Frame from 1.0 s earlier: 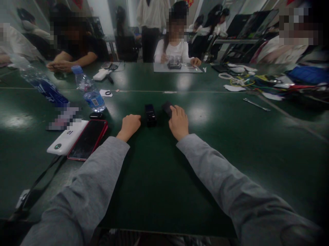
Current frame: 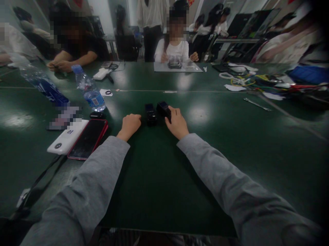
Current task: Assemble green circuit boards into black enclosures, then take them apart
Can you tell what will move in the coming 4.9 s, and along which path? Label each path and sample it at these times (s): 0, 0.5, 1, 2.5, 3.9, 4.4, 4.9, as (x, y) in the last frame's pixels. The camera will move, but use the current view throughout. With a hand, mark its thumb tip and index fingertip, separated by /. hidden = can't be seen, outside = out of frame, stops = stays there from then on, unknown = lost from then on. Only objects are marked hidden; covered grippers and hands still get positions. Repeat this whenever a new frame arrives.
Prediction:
black plastic enclosure: (164, 111) (167, 109) (182, 102) (180, 109) stops
right hand: (167, 118)/(169, 107) (170, 117)/(171, 106) (182, 110)/(188, 101) (163, 118)/(162, 109) (163, 120)/(161, 114) stops

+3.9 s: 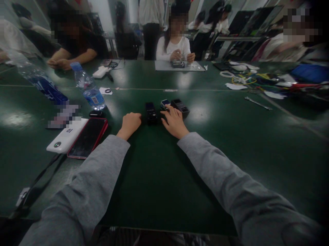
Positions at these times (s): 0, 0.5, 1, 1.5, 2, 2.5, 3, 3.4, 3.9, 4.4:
right hand: (163, 118)/(161, 112) (163, 119)/(161, 113) (163, 119)/(161, 114) (164, 119)/(161, 114) (165, 117)/(161, 112) (166, 116)/(163, 112) (164, 117)/(161, 112) (165, 117)/(162, 112) (163, 116)/(160, 110) (145, 120)/(151, 107)

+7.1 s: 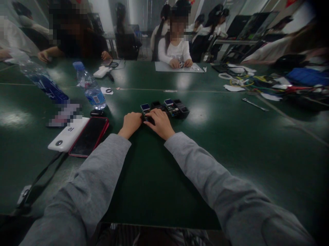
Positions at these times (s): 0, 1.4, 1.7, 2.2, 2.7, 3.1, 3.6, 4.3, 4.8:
left hand: (139, 117)/(140, 119) (139, 117)/(139, 119) (139, 116)/(139, 119) (139, 117)/(140, 119) (139, 117)/(139, 119) (138, 117)/(139, 119) (139, 117)/(140, 119) (145, 112)/(144, 110) (147, 111)/(145, 107)

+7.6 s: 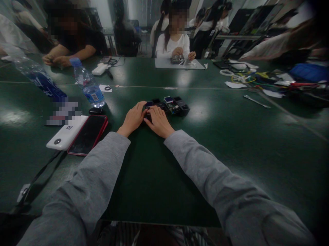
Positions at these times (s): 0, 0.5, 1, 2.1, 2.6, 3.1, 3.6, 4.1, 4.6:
right hand: (145, 118)/(147, 113) (145, 119)/(147, 113) (145, 118)/(146, 113) (145, 118)/(147, 113) (145, 119)/(146, 113) (145, 119)/(147, 113) (145, 119)/(146, 113) (146, 118)/(146, 113) (154, 110)/(154, 106)

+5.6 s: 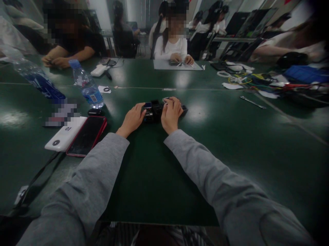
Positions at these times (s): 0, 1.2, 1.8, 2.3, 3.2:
black plastic enclosure: (181, 109) (176, 104) stops
left hand: (146, 110)/(146, 104) (152, 120)/(150, 104) (145, 110)/(138, 118) (139, 114)/(138, 121) (139, 116)/(138, 122)
right hand: (167, 105)/(164, 100) (184, 99)/(175, 102) (185, 103)/(185, 107) (185, 100)/(186, 110) (176, 104)/(177, 102)

